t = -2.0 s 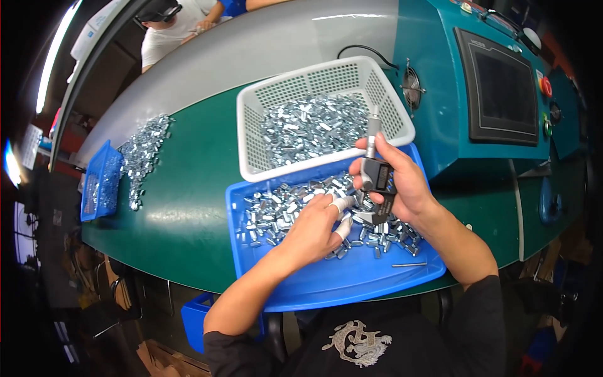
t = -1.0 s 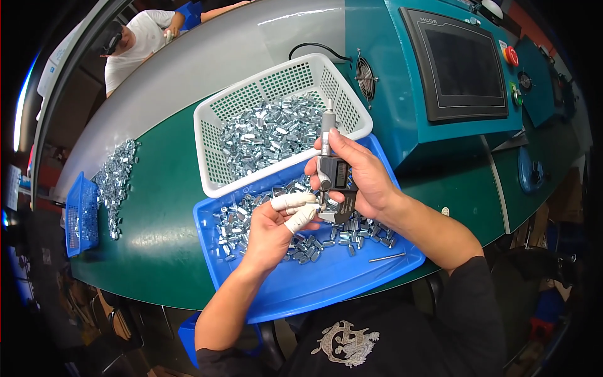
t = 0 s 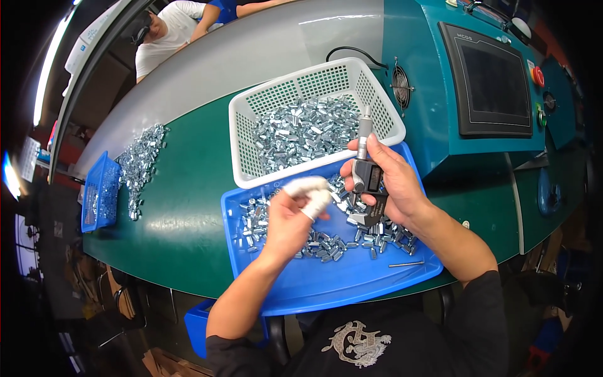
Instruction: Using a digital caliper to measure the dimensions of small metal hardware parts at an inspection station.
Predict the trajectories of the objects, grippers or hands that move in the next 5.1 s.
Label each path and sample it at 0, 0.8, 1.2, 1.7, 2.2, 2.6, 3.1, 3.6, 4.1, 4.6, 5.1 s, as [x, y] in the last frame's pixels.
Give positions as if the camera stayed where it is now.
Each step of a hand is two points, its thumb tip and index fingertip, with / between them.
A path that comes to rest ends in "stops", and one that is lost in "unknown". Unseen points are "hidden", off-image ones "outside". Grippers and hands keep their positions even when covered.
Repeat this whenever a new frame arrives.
left hand: [327, 197]/[323, 184] [337, 242]/[340, 228] [340, 211]/[331, 206] [342, 216]/[344, 201] [342, 213]/[344, 200] [342, 215]/[344, 204] [306, 190]/[286, 164] [344, 241]/[340, 228] [342, 218]/[338, 207] [339, 212]/[340, 195] [342, 216]/[346, 205]

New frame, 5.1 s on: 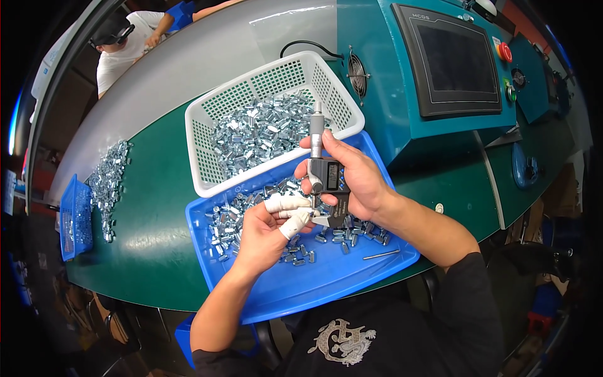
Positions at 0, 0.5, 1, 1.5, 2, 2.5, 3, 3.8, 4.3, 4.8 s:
small silver metal part: hidden hidden hidden hidden hidden [298, 200] [319, 209] stops
left hand: [307, 214]/[310, 202] [305, 216]/[306, 203] [303, 218]/[303, 204] [300, 228]/[291, 208] [297, 246]/[304, 231] [299, 209]/[294, 201] [312, 215]/[310, 199] stops
right hand: [332, 128]/[303, 143] [328, 129]/[308, 147] [323, 135]/[303, 151] [328, 135]/[305, 149] [336, 133]/[314, 147] [331, 130]/[309, 144] [332, 136]/[310, 148] [336, 127]/[316, 143] stops

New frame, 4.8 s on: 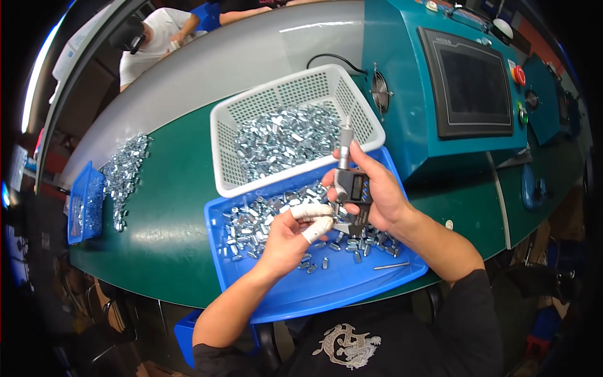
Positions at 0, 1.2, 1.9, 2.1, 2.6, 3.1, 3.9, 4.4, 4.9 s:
digital micrometer: [350, 185] [366, 180] [347, 187] [349, 184] [348, 189] stops
small silver metal part: hidden hidden [319, 211] [326, 211] [328, 226] stops
left hand: [327, 224]/[328, 212] [336, 241]/[331, 232] [316, 220]/[317, 207] [319, 218]/[323, 208] [322, 226]/[326, 219] stops
right hand: [357, 143]/[334, 156] [371, 134]/[349, 151] [357, 143]/[330, 161] [360, 139]/[332, 157] [358, 146]/[326, 160] [354, 146]/[335, 164] [355, 147]/[328, 162] [355, 148]/[323, 159] [356, 147]/[324, 157]

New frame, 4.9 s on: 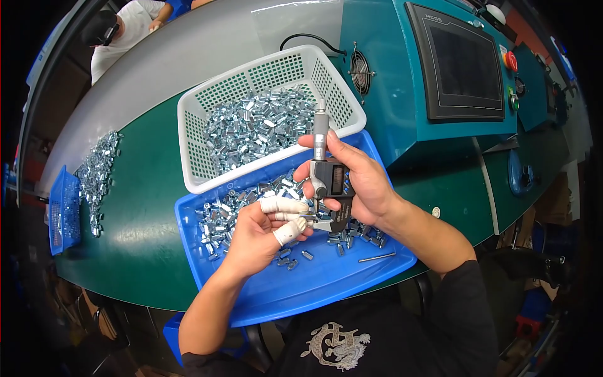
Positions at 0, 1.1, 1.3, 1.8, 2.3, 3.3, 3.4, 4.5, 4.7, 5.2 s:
digital micrometer: [329, 177] [329, 180] [331, 177] [331, 172] [337, 174] [298, 150] [298, 152] [297, 157] [303, 149] [306, 157]
small silver metal part: hidden hidden hidden hidden [309, 207] [283, 188] [283, 189] [275, 192] hidden hidden
left hand: [301, 221]/[304, 208] [296, 213]/[300, 204] [251, 180]/[229, 152] [305, 231]/[302, 220] [307, 225]/[306, 211] [275, 195]/[277, 181] [275, 196]/[277, 182] [267, 197]/[265, 183] [240, 175]/[231, 158] [296, 236]/[293, 224]
right hand: [337, 130]/[302, 141] [334, 135]/[308, 151] [337, 132]/[312, 147] [338, 127]/[310, 143] [341, 131]/[315, 147] [305, 101]/[277, 120] [304, 102]/[278, 122] [304, 107]/[277, 129] [312, 100]/[283, 119] [312, 108]/[286, 127]

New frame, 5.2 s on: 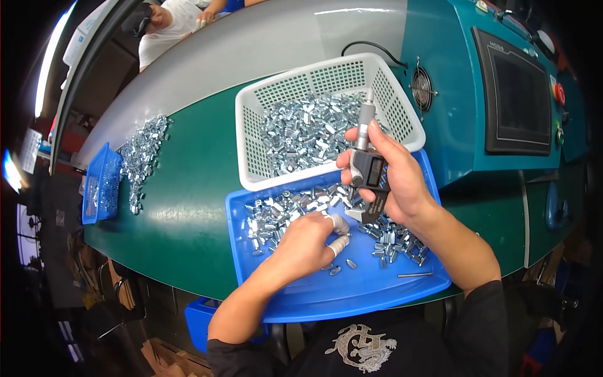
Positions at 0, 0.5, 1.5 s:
left hand: [343, 242]/[342, 230] [336, 209]/[338, 194] [334, 212]/[337, 199]

